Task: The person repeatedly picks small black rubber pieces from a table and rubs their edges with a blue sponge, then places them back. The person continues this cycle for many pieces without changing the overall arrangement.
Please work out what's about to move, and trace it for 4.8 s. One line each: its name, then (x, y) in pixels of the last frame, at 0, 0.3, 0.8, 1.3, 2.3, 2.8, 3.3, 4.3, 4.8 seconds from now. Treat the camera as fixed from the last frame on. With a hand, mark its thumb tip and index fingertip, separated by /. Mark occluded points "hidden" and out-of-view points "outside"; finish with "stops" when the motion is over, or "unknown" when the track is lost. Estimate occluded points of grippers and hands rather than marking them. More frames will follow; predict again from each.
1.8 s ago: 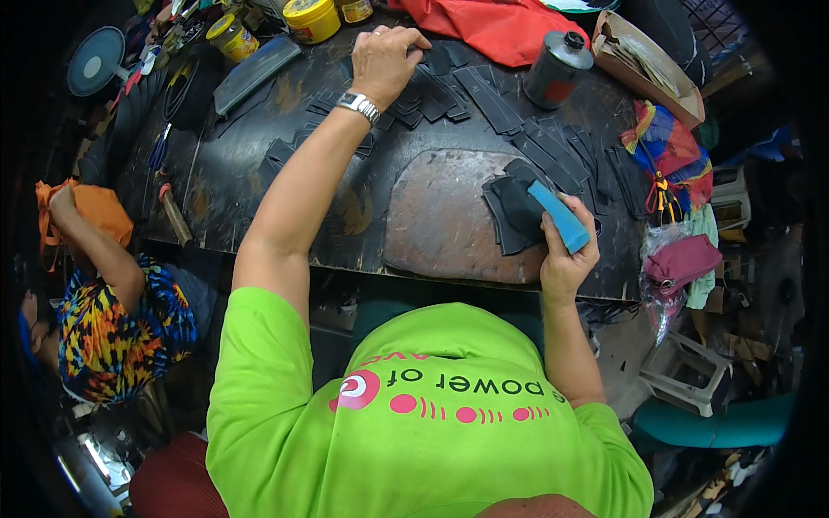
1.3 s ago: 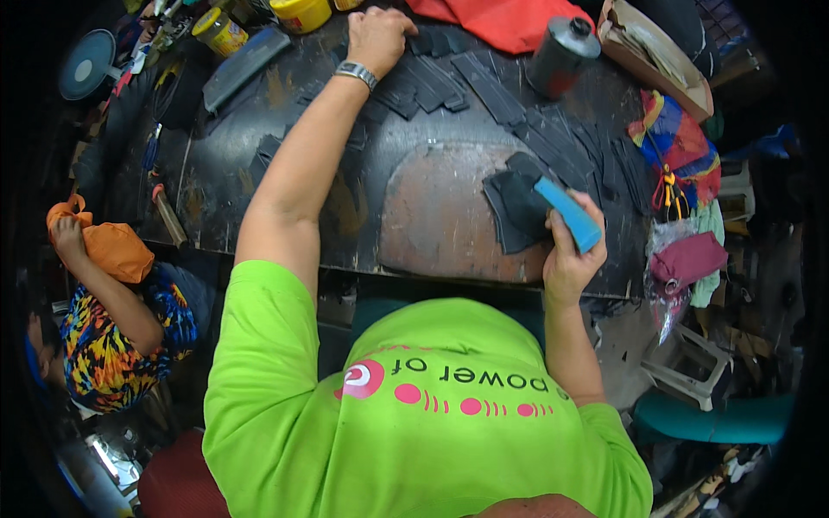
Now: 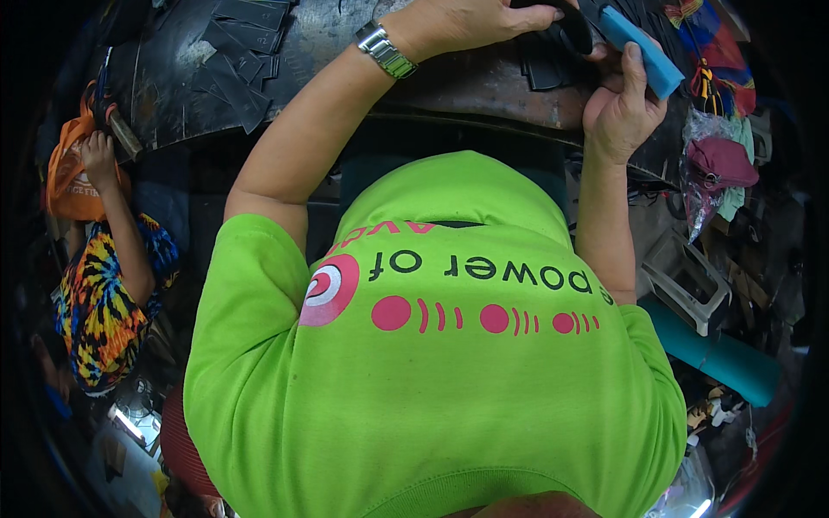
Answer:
blue sponge: (642, 53) (640, 51) (630, 53) (618, 51) (596, 53) (605, 44) (604, 48) (591, 60) (569, 65)
curved black rubber piece: (567, 28) (557, 25) (528, 38) (529, 42) (508, 18) (525, 11) (520, 19) outside outside
left hand: (555, 13)/(568, 0) (557, 16)/(563, 0) (529, 49)/(526, 38) (524, 46)/(525, 34) (500, 2)/outside (519, 30)/(521, 15) (528, 41)/(526, 24) outside/(493, 3) outside
right hand: (630, 50)/(637, 35) (630, 51)/(635, 34) (626, 53)/(631, 36) (604, 52)/(608, 32) (588, 54)/(593, 32) (603, 48)/(593, 43) (596, 51)/(593, 27) (566, 58)/(587, 38) (541, 61)/(562, 42)

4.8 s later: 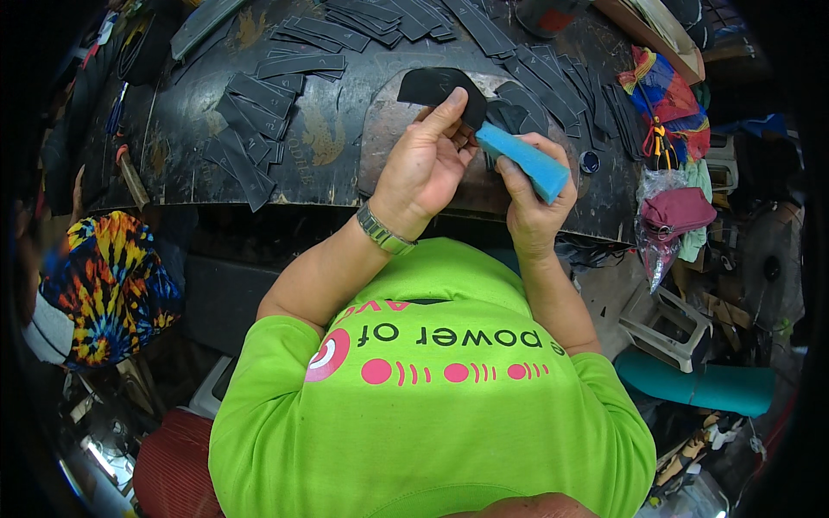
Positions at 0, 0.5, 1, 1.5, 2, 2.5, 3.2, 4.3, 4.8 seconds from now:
blue sponge: (525, 159) (554, 140) (558, 138) (577, 140) (581, 135) (632, 155) (603, 141) (580, 148) (575, 149)
curved black rubber piece: (444, 88) (397, 24) outside hidden hidden hidden hidden hidden hidden
curved black rubber piece: hidden (509, 131) (509, 131) (509, 131) (520, 135) (549, 151) (526, 140) (511, 135) (507, 125)
left hand: (451, 95)/(459, 98) (390, 25)/(387, 15) outside (464, 28)/(466, 17) (521, 143)/(526, 111) (548, 154)/(555, 132) (533, 147)/(530, 134) (518, 130)/(520, 122) (514, 129)/(518, 117)
right hand: (501, 159)/(518, 139) (532, 137)/(552, 119) (539, 136)/(559, 120) (560, 137)/(576, 123) (567, 133)/(581, 120) (624, 152)/(630, 145) (596, 144)/(599, 127) (570, 149)/(575, 128) (564, 151)/(570, 131)

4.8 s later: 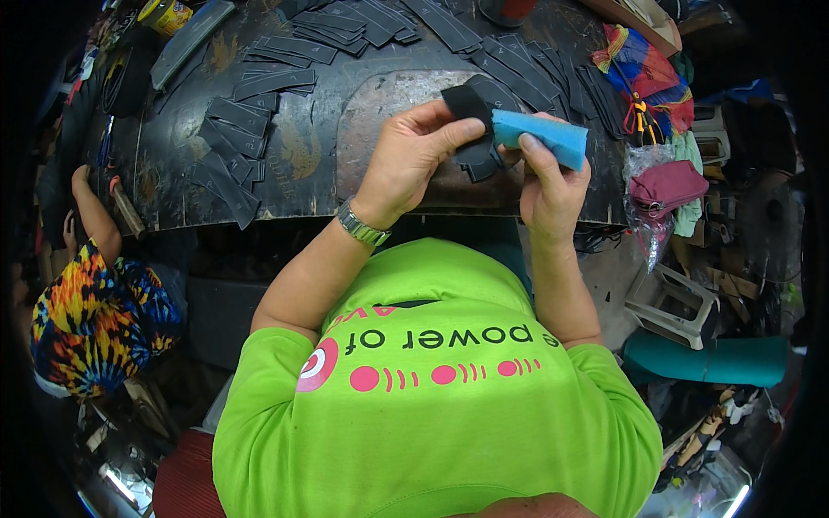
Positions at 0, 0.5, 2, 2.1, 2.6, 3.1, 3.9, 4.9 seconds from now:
blue sponge: (540, 136) (538, 145) (532, 147) (548, 139) (521, 135) (522, 136) (528, 143) (578, 147)
curved black rubber piece: (471, 120) (460, 118) (436, 102) (441, 111) (448, 133) (448, 138) outside hidden
left hand: (470, 124)/(474, 111) (466, 133)/(469, 124) (438, 109)/(437, 106) (441, 124)/(441, 111) (442, 141)/(446, 124) (437, 143)/(447, 126) outside (471, 135)/(472, 111)
right hand: (528, 139)/(533, 117) (527, 147)/(527, 128) (512, 150)/(523, 128) (528, 144)/(539, 122) (501, 140)/(508, 117) (505, 143)/(513, 121) (511, 141)/(526, 119) (580, 146)/(569, 152)

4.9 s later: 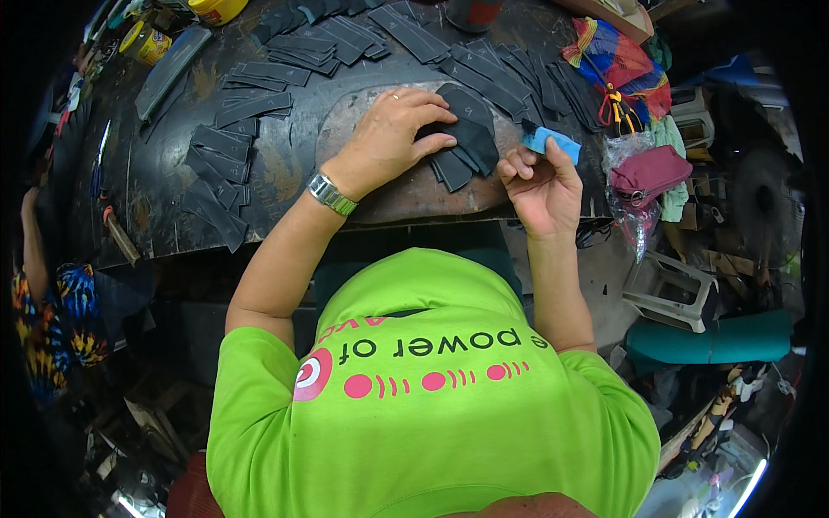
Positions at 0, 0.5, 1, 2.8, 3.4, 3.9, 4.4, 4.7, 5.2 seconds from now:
blue sponge: (553, 144) (591, 141) (572, 138) (482, 149) (492, 142) (492, 142) (502, 147) (498, 146) (539, 143)
left hand: (450, 142)/(449, 119) (443, 146)/(444, 117) (441, 128)/(439, 115) (484, 182)/(486, 161) (455, 164)/(456, 144) (460, 161)/(455, 140) (460, 160)/(463, 150) (457, 160)/(460, 148) (446, 157)/(447, 140)
right hand: (555, 142)/(545, 149) (582, 139)/(583, 134) (575, 135)/(563, 137) (477, 160)/(492, 132) (512, 139)/(485, 123) (497, 148)/(498, 134) (494, 157)/(498, 138) (487, 157)/(493, 136) (527, 149)/(536, 132)

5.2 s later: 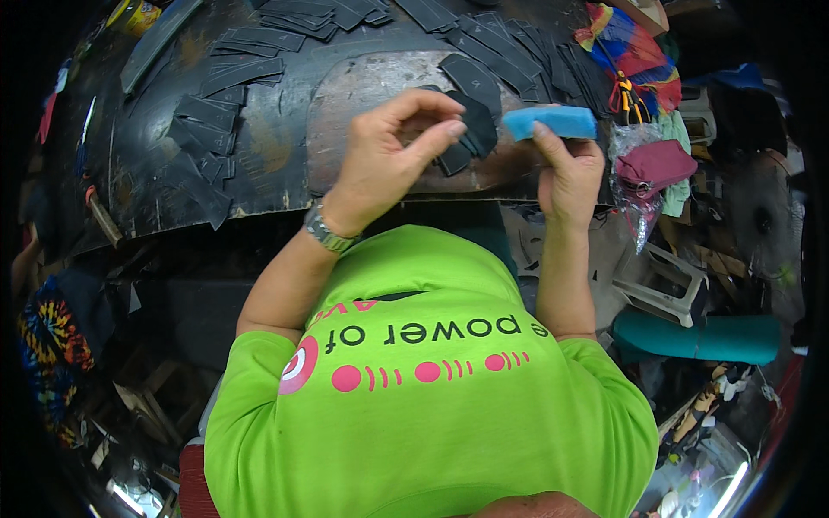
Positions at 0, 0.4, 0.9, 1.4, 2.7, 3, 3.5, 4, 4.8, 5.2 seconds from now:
blue sponge: (551, 123) (602, 126) (518, 114) (505, 118) (587, 128) (572, 123) (582, 127) (592, 127) stops
curved black rubber piece: (474, 120) (474, 120) (474, 120) (474, 120) (479, 129) (478, 130) (483, 127) (478, 89) (464, 118) (464, 117)
left hand: (452, 130)/(454, 113) (421, 116)/(422, 105) (475, 139)/(478, 119) (465, 132)/(477, 133) (455, 137)/(466, 113) (453, 139)/(465, 116) (459, 136)/(465, 123) (459, 97)/(460, 86) (450, 133)/(454, 108) (461, 127)/(450, 110)
right hand: (538, 128)/(548, 111) (589, 127)/(596, 118) (504, 137)/(506, 109) (529, 129)/(501, 90) (576, 130)/(584, 113) (565, 127)/(570, 109) (572, 129)/(581, 113) (574, 126)/(586, 114) stops

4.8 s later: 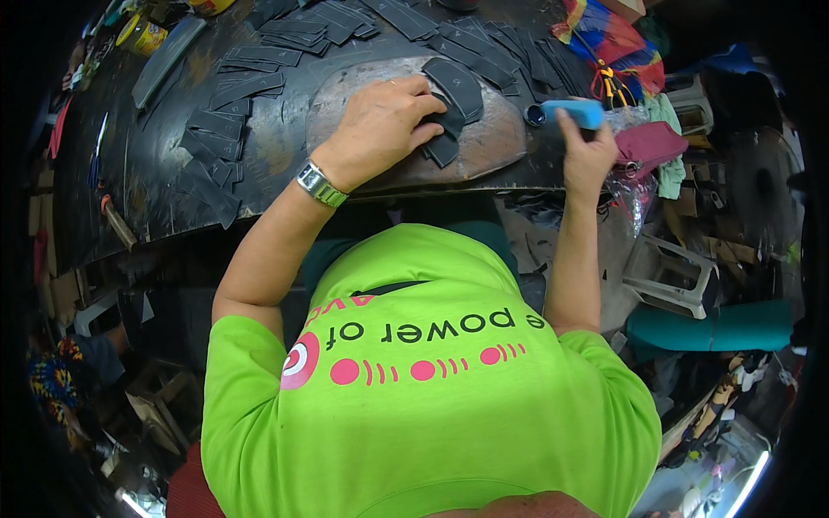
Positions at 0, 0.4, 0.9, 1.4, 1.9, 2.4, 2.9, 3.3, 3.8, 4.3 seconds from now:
blue sponge: (574, 113) (574, 116) (552, 91) (493, 69) (499, 84) (499, 86) (502, 101) stops
curved black rubber piece: (447, 114) (447, 113) (447, 110) (430, 119) (429, 121) (436, 113) (428, 108) (435, 112) (432, 98) (419, 87)
left hand: (437, 130)/(439, 107) (447, 124)/(436, 109) (446, 106)/(442, 95) (435, 109)/(433, 103) (433, 109)/(432, 104) (427, 100)/(430, 97) (416, 94)/(420, 87) (433, 115)/(432, 116) (428, 106)/(428, 106) (415, 94)/(418, 90)
right hand: (560, 113)/(570, 102) (560, 113)/(570, 105) (547, 93)/(543, 76) (486, 75)/(481, 57) (491, 87)/(489, 68) (490, 95)/(491, 75) (496, 107)/(491, 88) stops

